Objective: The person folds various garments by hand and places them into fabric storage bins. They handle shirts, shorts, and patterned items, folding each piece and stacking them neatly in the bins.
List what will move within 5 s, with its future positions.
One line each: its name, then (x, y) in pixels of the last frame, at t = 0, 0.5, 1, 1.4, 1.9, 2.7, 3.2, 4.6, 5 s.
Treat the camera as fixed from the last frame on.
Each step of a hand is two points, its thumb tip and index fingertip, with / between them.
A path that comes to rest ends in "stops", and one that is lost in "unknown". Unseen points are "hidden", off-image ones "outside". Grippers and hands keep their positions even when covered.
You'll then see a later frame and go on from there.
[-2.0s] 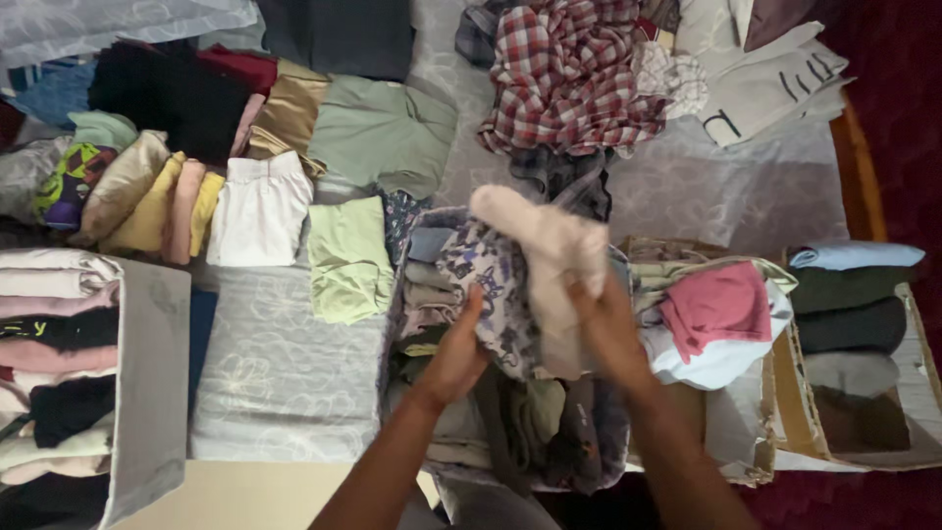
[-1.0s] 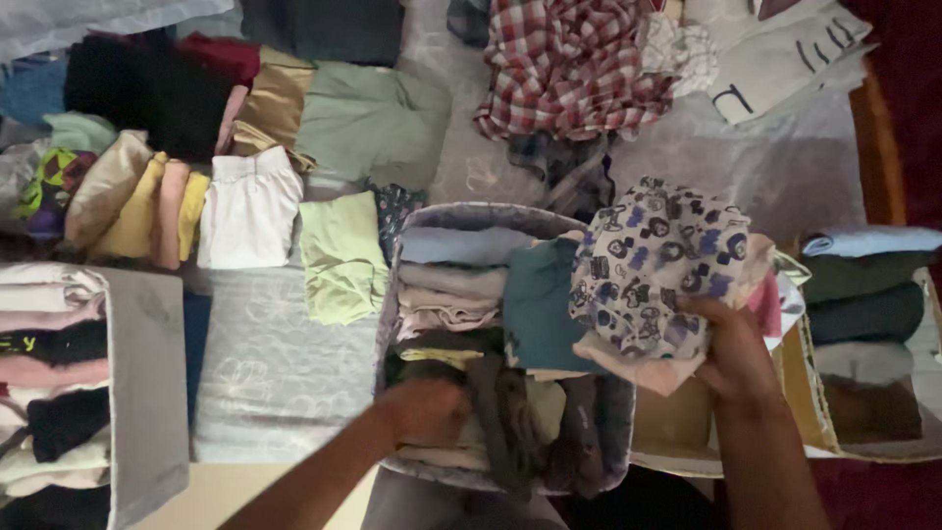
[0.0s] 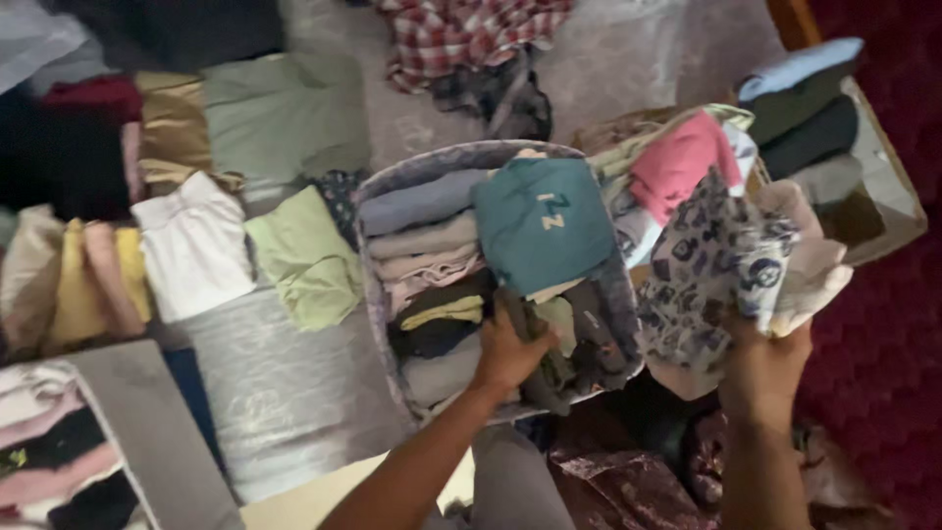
bunch of blue-patterned and pale pink garments: (729, 280) (699, 294) (699, 278) (633, 296) (469, 372) (477, 413) (650, 338) (476, 406) (464, 407)
dark olive folded garment: (531, 346) (546, 333) (543, 348) (517, 345) stops
left hand: (555, 339)/(499, 294) (567, 348)/(524, 292) (550, 364)/(519, 323) (471, 381)/(509, 362) (469, 365)/(506, 361) (467, 342)/(500, 341) (479, 383)/(490, 372) (435, 352)/(440, 324) (441, 352)/(448, 345)
right hand: (730, 315)/(765, 273) (703, 318)/(731, 282) (707, 303)/(725, 262) (638, 325)/(653, 287) (482, 428)/(448, 379) (503, 451)/(448, 408) (611, 378)/(623, 355) (458, 462)/(432, 441) (430, 439)/(420, 432)

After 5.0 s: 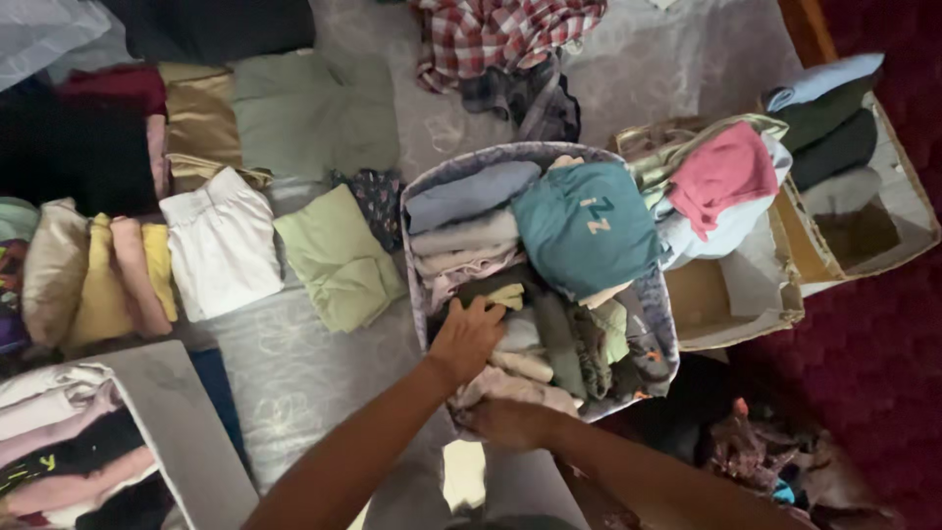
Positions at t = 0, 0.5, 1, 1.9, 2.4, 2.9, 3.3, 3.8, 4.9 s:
bunch of blue-patterned and pale pink garments: (508, 400) (509, 393) (508, 395) (491, 373) stops
navy floral garment: (377, 202) (377, 202) (377, 202) (377, 202) (377, 202) (391, 209) (378, 194) (462, 231) (601, 237)
left hand: (487, 345)/(493, 337) (500, 334)/(500, 331) (496, 350)/(496, 334) (478, 344)/(477, 337) (387, 183)/(382, 185) (383, 222)/(355, 196) (375, 212)/(358, 202) (427, 244)/(445, 246) (481, 229)/(488, 225)
right hand: (478, 431)/(465, 424) (505, 419)/(512, 422) (494, 419)/(498, 396) (497, 304)/(500, 299) (468, 205)/(448, 186) (468, 198)/(448, 174) (469, 198)/(446, 171) (489, 242)/(470, 232) (581, 306)/(570, 232)

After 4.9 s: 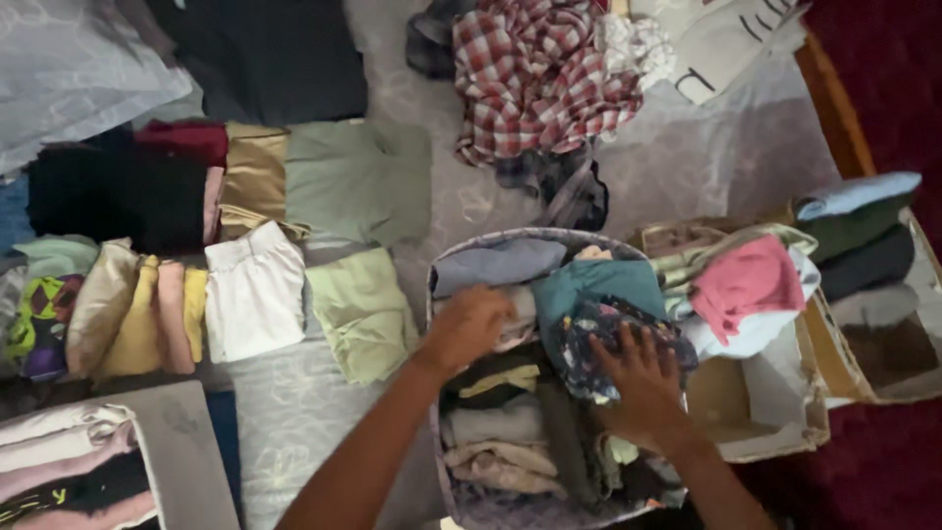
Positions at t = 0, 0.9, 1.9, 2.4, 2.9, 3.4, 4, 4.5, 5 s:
navy floral garment: (621, 346) (599, 354) stops
white fabric bin of folded clothes: (91, 471) (91, 471) (91, 471) outside outside (339, 469) (345, 454) stops
dark blue garment: (222, 439) (222, 439) (222, 439) (222, 439) (222, 439) (222, 439) (168, 452) (103, 480) outside
left hand: (501, 324)/(508, 320) (475, 318)/(478, 279) (238, 421)/(232, 402) outside outside (181, 500)/(173, 499) (203, 475)/(136, 458) (117, 485)/(125, 482) (113, 484)/(52, 468)
right hand: (596, 411)/(590, 332) (504, 327)/(481, 283) (360, 305)/(351, 293) (233, 508)/(246, 468) (244, 507)/(243, 496) (448, 426)/(448, 423) (421, 423)/(428, 420) (423, 423)/(432, 415) (434, 425)/(442, 420)

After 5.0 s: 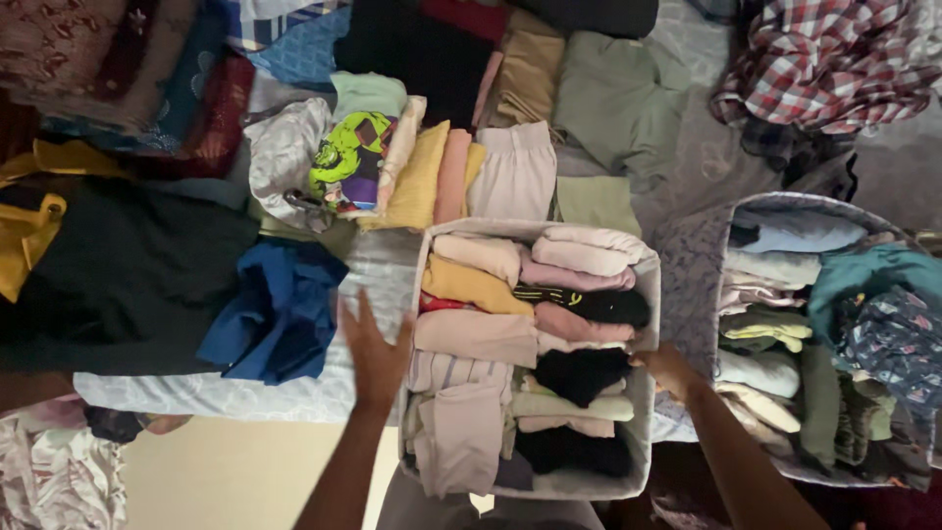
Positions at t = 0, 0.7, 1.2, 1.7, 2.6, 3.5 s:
white fabric bin of folded clothes: (530, 359) (495, 344) stops
pinkish-white folded garment: (459, 436) (459, 436) (404, 416) (618, 281) (621, 297) (533, 334)
left hand: (417, 317)/(365, 287) (385, 321)/(363, 297) (349, 374)/(352, 371) (506, 396)/(509, 381) (513, 393)/(529, 358) (515, 416)/(536, 365)
right hand: (630, 359)/(628, 358) (604, 326)/(629, 309) (437, 429)/(404, 424) (630, 306)/(621, 283) (652, 329)/(669, 296) (556, 364)/(557, 329)

